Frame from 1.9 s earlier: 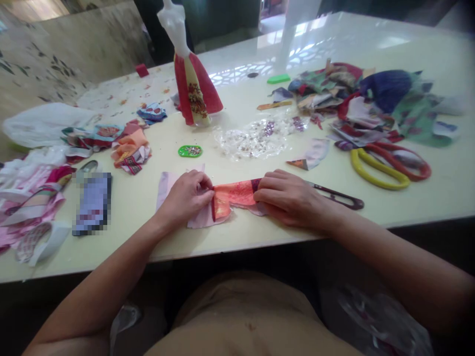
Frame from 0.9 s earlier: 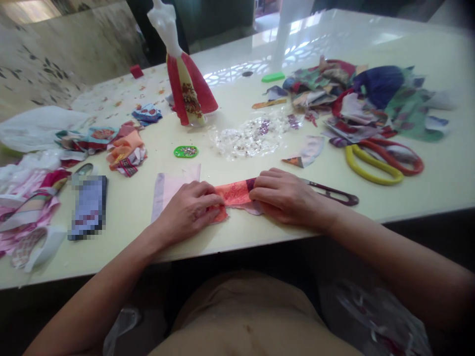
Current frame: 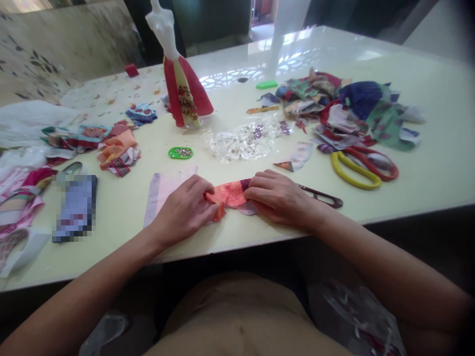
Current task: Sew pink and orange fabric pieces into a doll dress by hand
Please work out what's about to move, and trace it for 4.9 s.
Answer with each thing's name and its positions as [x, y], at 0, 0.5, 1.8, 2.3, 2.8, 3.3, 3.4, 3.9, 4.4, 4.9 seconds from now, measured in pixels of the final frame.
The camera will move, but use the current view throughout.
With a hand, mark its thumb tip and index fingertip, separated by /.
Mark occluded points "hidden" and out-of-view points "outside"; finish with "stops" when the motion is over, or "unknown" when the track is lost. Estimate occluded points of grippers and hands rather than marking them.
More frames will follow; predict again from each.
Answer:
orange fabric piece with purple border: [232, 195] [224, 200] [225, 196] [239, 192] [243, 189] stops
left hand: [214, 204]/[214, 200] [203, 204]/[203, 203] [213, 187]/[211, 189] [236, 202]/[241, 203] [248, 208]/[253, 205] [251, 211]/[256, 204] [252, 211]/[256, 204] [252, 211]/[258, 204] [254, 212]/[258, 205] [249, 210]/[256, 203]
right hand: [250, 198]/[248, 204] [250, 198]/[247, 205] [260, 217]/[255, 218] [268, 210]/[258, 212] [272, 215]/[260, 215] [273, 217]/[263, 218] [273, 217]/[263, 218] [274, 218]/[263, 218] [278, 215]/[262, 210] [276, 214]/[266, 216]

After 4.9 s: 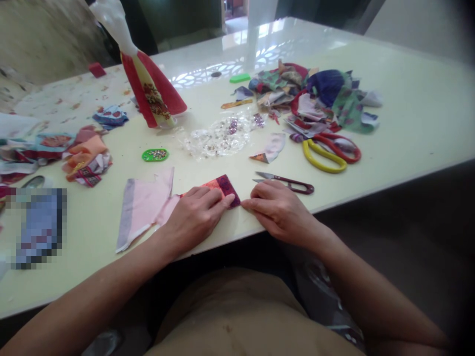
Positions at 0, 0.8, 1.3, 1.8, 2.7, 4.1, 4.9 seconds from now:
orange fabric piece with purple border: [218, 186] [217, 190] [218, 193] [218, 194] [214, 198] stops
left hand: [226, 207]/[233, 199] [219, 209]/[221, 205] [210, 203]/[213, 200] [211, 200]/[212, 201] [209, 185]/[208, 188] stops
right hand: [252, 207]/[244, 211] [250, 212]/[239, 211] [251, 212]/[241, 210] [247, 210]/[238, 206] [246, 210]/[237, 207] [229, 210]/[220, 204] [222, 212]/[212, 207]

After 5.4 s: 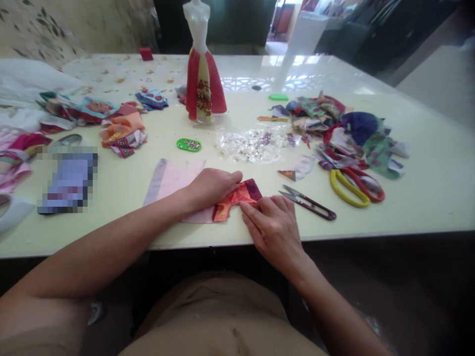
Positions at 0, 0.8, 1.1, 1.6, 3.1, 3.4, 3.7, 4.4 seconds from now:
orange fabric piece with purple border: [236, 196] [237, 198] [237, 198] [242, 200] [247, 196] stops
left hand: [238, 185]/[232, 185] [237, 184]/[231, 184] [237, 185]/[232, 184] [243, 193]/[244, 196] [244, 209]/[247, 211] [243, 208]/[247, 211] [240, 213]/[253, 212] [239, 214]/[253, 214]
right hand: [247, 214]/[240, 203] [247, 218]/[241, 212] [247, 219]/[241, 214] [247, 219]/[240, 215] [255, 210]/[253, 214] [256, 206]/[254, 213] stops

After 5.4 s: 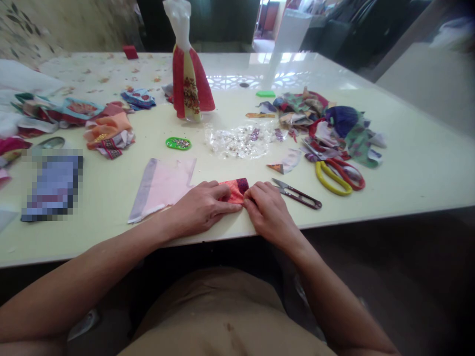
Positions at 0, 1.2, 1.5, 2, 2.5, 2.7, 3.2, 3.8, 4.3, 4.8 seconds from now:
left hand: [231, 211]/[244, 210] [228, 209]/[243, 211] [231, 211]/[245, 207] [228, 209]/[245, 206] [228, 208]/[244, 205] [230, 209]/[244, 204] [231, 210]/[245, 204] [237, 200]/[239, 204] stops
right hand: [247, 198]/[247, 206] [248, 197]/[248, 205] [248, 197]/[248, 206] [249, 197]/[248, 205] [248, 197]/[248, 205] [248, 197]/[248, 205] [248, 197]/[247, 205] [248, 196]/[247, 205] [247, 208]/[244, 211] [248, 209]/[244, 212]

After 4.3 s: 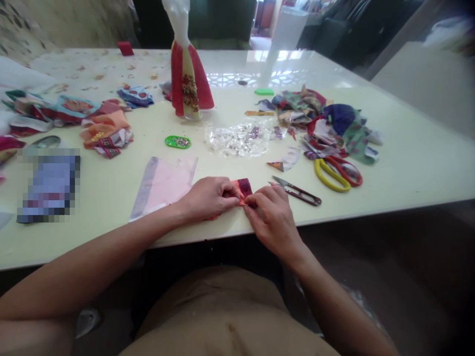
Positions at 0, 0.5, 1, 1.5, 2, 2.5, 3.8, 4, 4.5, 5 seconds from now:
orange fabric piece with purple border: [240, 192] [240, 193] [239, 191] [236, 190] [230, 194] [230, 194] [229, 197] stops
left hand: [240, 200]/[242, 203] [238, 200]/[239, 203] [245, 195]/[236, 199] [242, 190]/[234, 193] [240, 187]/[232, 194] stops
right hand: [248, 205]/[245, 208] [249, 206]/[246, 210] [256, 198]/[252, 201] [240, 192]/[241, 200] [240, 195]/[239, 201] [240, 197]/[236, 200] [250, 198]/[248, 193] [238, 205]/[232, 198] [236, 204]/[230, 200] [243, 211]/[237, 210]

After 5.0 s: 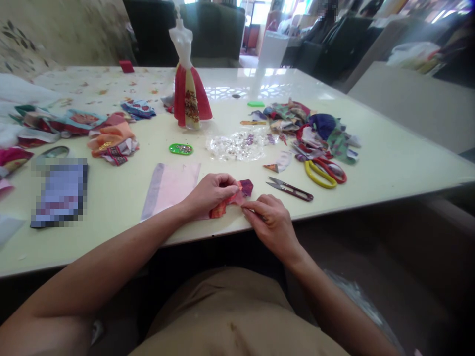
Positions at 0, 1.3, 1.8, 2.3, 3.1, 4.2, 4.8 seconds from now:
orange fabric piece with purple border: [235, 197] [244, 194] [244, 194] [244, 193] [246, 195] [239, 196] [233, 194]
left hand: [241, 189]/[239, 192] [243, 201]/[242, 202] [238, 201]/[239, 205] [240, 200]/[242, 204] [240, 202]/[242, 208] [234, 212]/[239, 214] [220, 201]/[223, 201]
right hand: [246, 207]/[240, 207] [265, 201]/[258, 202] [265, 202]/[259, 203] [264, 202]/[259, 202] [266, 206]/[260, 205] [255, 220]/[249, 205] [248, 229]/[245, 200]

